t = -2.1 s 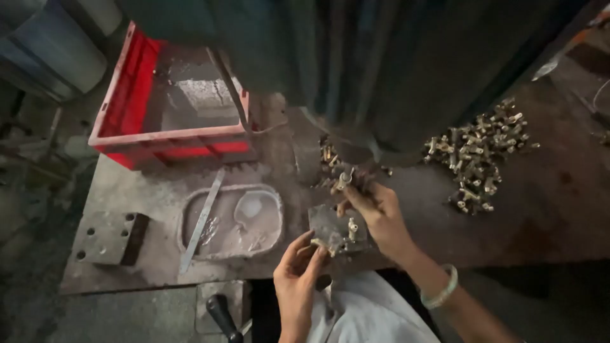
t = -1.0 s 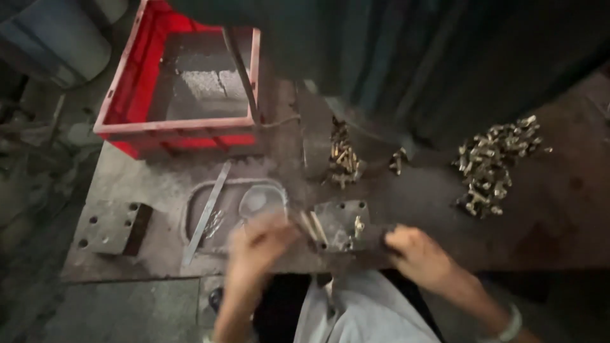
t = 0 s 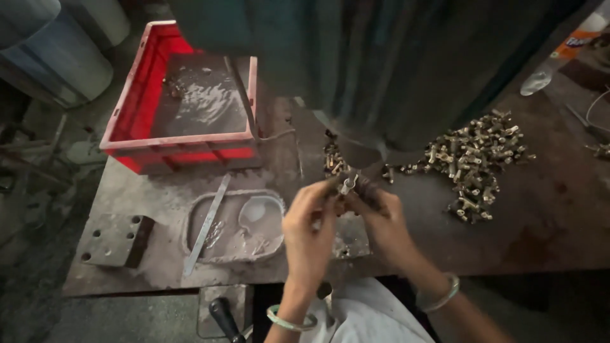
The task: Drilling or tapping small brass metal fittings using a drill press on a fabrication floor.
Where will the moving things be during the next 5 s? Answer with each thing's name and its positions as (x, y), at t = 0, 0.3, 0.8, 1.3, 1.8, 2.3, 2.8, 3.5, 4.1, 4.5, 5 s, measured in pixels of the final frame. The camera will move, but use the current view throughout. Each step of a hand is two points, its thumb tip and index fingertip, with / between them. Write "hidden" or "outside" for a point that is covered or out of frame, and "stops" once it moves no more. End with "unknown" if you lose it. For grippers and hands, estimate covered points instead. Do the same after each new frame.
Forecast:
dark hand-held holder tool: (362, 188) (355, 180) (340, 172) (335, 180) (330, 181) (333, 183) (328, 185) (334, 174) (334, 181) (333, 176) (334, 171)
dull brass fitting: (343, 252) (343, 252) (343, 252) (343, 252) (343, 252) (343, 252) (343, 252) (343, 252) (343, 252) (326, 231) (321, 239)
small brass plug: hidden hidden hidden hidden hidden hidden (257, 260) (284, 236) (338, 264) hidden hidden
left hand: (332, 198)/(331, 177) (344, 207)/(340, 201) (345, 229)/(339, 218) (402, 186)/(396, 174) (350, 241)/(352, 222) (462, 193)/(461, 189) (268, 251)/(268, 240) (276, 247)/(279, 239) (342, 269)/(337, 261) (326, 251)/(320, 239) (325, 247)/(319, 235)
right hand: (351, 196)/(342, 185) (351, 199)/(342, 189) (328, 182)/(331, 190) (321, 181)/(328, 198) (322, 186)/(339, 190) (319, 186)/(328, 193) (325, 196)/(337, 205) (327, 176)/(326, 177) (325, 185)/(321, 185) (325, 179)/(327, 184) (328, 173)/(329, 179)

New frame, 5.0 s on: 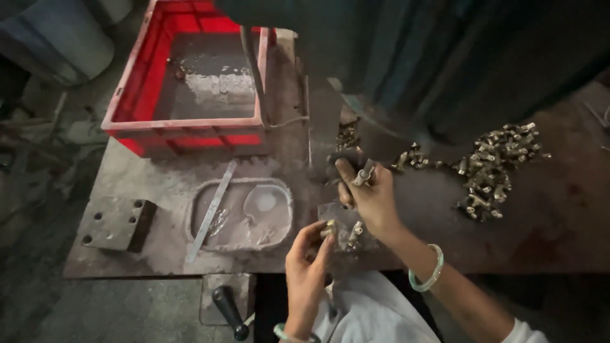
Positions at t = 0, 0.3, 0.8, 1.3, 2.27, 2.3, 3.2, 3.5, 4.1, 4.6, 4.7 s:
dark hand-held holder tool: (347, 161) (348, 163) (344, 165) (364, 214) (347, 183) (348, 176) (334, 170) (332, 177) (332, 175) (338, 172) (348, 161)
dull brass fitting: (329, 230) (330, 241) (340, 201) (341, 207) (342, 213) stops
brass valve fitting: (363, 175) (366, 175) (363, 174) (361, 214) hidden hidden hidden hidden hidden hidden hidden
brass valve fitting: (355, 234) (355, 234) (355, 234) (357, 219) (361, 186) (361, 182) (352, 181) (356, 184) (353, 174) (355, 177) (359, 173)
brass valve fitting: hidden hidden hidden hidden hidden hidden hidden (399, 256) (367, 233) (352, 231) (352, 231)
small brass plug: hidden hidden hidden hidden hidden hidden hidden hidden (398, 225) (352, 227) (343, 228)
left hand: (332, 238)/(326, 226) (329, 247)/(319, 233) (331, 213)/(306, 185) (358, 221)/(349, 200) (355, 220)/(332, 186) (351, 220)/(328, 187) (418, 171)/(405, 172) (397, 254)/(400, 251) (371, 251)/(383, 224) (401, 261)/(402, 253) (397, 275)/(408, 268)
right hand: (341, 163)/(341, 169) (341, 164)/(342, 176) (342, 179)/(338, 163) (356, 233)/(361, 215) (338, 190)/(339, 184) (338, 179)/(339, 176) (327, 177)/(348, 199) (330, 189)/(350, 197) (332, 187)/(338, 188) (331, 183)/(332, 189) (337, 164)/(347, 189)

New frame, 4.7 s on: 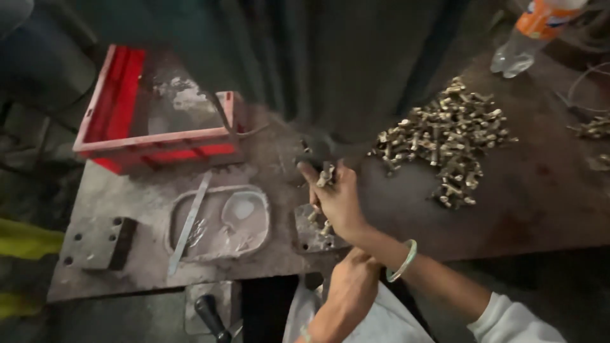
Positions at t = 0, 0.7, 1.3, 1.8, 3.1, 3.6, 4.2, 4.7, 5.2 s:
dark hand-held holder tool: (313, 164) (314, 166) (309, 170) (314, 179) (311, 175) (329, 207) (340, 221) (318, 167) (307, 176)
dull brass fitting: (314, 215) (314, 215) (314, 215) (314, 215) (303, 209) hidden hidden (312, 216) (312, 216)
brass valve fitting: (326, 175) (300, 183) (290, 187) (312, 186) (310, 178) (315, 218) hidden hidden hidden
brass valve fitting: (325, 231) (325, 231) (325, 231) (325, 231) (325, 231) (323, 228) (320, 225) (329, 175) (323, 182)
small brass plug: (315, 230) (259, 238) (315, 247) hidden hidden hidden hidden hidden hidden
left hand: (374, 271)/(384, 264) (255, 234)/(256, 227) (317, 261)/(313, 254) (308, 243)/(304, 240) (301, 209)/(284, 183) (333, 228)/(326, 214) (324, 233)/(313, 220) (309, 222)/(287, 196) (387, 185)/(392, 166)
right hand: (302, 168)/(315, 192) (304, 173)/(309, 183) (301, 177)/(300, 181) (306, 187)/(302, 190) (309, 187)/(303, 176) (345, 227)/(342, 207) (334, 234)/(334, 222) (305, 167)/(309, 180) (300, 184)/(320, 203)

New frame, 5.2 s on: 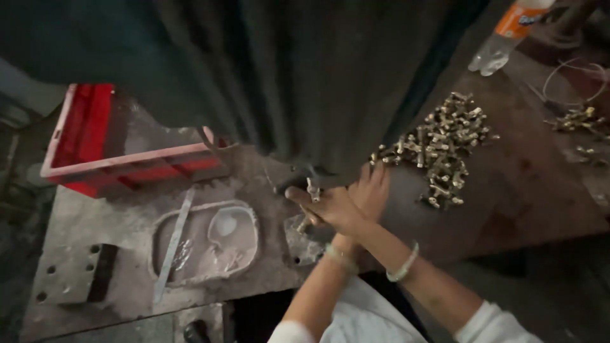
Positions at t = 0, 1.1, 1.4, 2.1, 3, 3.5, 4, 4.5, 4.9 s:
dark hand-held holder tool: (295, 185) (289, 189) (301, 181) (302, 183) (300, 178) (302, 182) (301, 179) (304, 184) (309, 192)
dull brass fitting: (304, 225) (304, 225) (304, 225) (304, 225) (304, 225) (304, 227) (306, 252) (305, 255) (305, 245)
brass valve fitting: (313, 190) (308, 185) (314, 187) (320, 189) (317, 184) (319, 188) (320, 185) (323, 192) (327, 194)
brass valve fitting: hidden (321, 212) (319, 244) stops
small brass plug: hidden (351, 224) (318, 233) (249, 253) hidden hidden hidden hidden hidden
left hand: (378, 186)/(382, 166) (319, 242)/(318, 226) (365, 269)/(369, 259) (246, 252)/(244, 244) (305, 259)/(299, 254) (305, 239)/(298, 225) (302, 259)/(292, 241) (299, 261)/(287, 240) (295, 234)/(299, 205)
right hand: (289, 194)/(311, 212) (291, 203)/(315, 213) (286, 190)/(292, 196) (292, 185)/(288, 187) (290, 181)/(300, 195) (292, 183)/(309, 206) (293, 181)/(307, 203) (295, 187)/(312, 209) (314, 206)/(316, 204)

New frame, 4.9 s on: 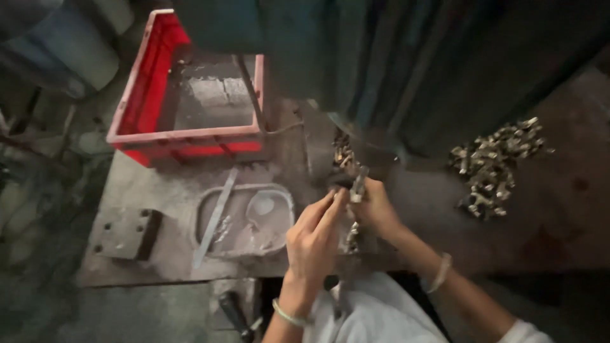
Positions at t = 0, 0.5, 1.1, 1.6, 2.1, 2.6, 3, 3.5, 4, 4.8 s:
dark hand-held holder tool: (341, 181) (339, 170) (372, 252) (365, 216) (345, 165) (339, 176) (346, 170) (339, 179) (342, 179) (342, 170)
dull brass fitting: (333, 233) (334, 222) (334, 211) stops
brass valve fitting: (358, 186) (361, 174) (335, 276) hidden hidden hidden hidden hidden hidden hidden
brass valve fitting: (353, 234) (353, 234) (353, 234) (349, 218) (357, 176) (346, 179) (364, 171) (367, 172) (369, 174) (357, 182)
brass valve fitting: hidden hidden hidden hidden hidden hidden hidden (401, 248) (350, 207) (354, 220)
left hand: (332, 218)/(341, 190) (344, 215)/(345, 194) (331, 289)/(334, 274) (353, 232)/(344, 219) (342, 233)/(330, 210) (436, 179)/(446, 152) (457, 165)/(457, 152) (402, 254)/(401, 238) (359, 233)/(360, 209) (320, 250)/(326, 240)
right hand: (345, 196)/(347, 194) (336, 183)/(336, 171) (368, 293)/(372, 263) (357, 233)/(357, 219) (333, 165)/(338, 166) (332, 181)/(340, 173) (332, 174)/(333, 178) (339, 192)/(352, 202) (339, 195)/(362, 203) (335, 168)/(342, 184)

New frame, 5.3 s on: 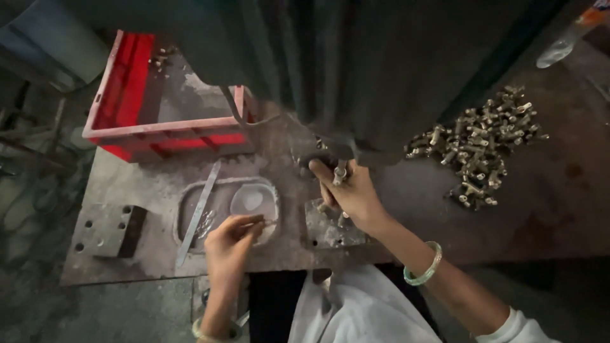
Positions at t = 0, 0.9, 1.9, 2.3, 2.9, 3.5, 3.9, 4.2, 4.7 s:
dark hand-held holder tool: (321, 164) (327, 159) (323, 166) (327, 165) (330, 173) (346, 203) (349, 207) (346, 200) (352, 174)
dull brass fitting: (324, 208) hidden (302, 192) (309, 186) (307, 175) hidden hidden hidden hidden
brass valve fitting: (340, 172) (344, 167) (342, 169) (345, 170) (341, 181) (315, 212) hidden hidden hidden
brass valve fitting: (342, 220) (342, 220) (342, 220) (342, 220) (342, 220) (342, 220) (342, 220) (348, 189) (364, 164)
left hand: (264, 224)/(261, 217) (333, 208)/(324, 190) (306, 208)/(290, 178) (305, 203)/(291, 181) (302, 183)/(283, 158) (310, 228)/(311, 218) (264, 185)/(269, 173) (338, 220)/(332, 200) (347, 179)/(338, 158)
right hand: (317, 162)/(334, 191) (318, 160)/(328, 181) (316, 169)/(321, 179) (315, 177)/(315, 178) (329, 177)/(326, 172) (359, 233)/(349, 210) (365, 227)/(357, 222) (365, 210)/(358, 207) (344, 188)/(337, 175)

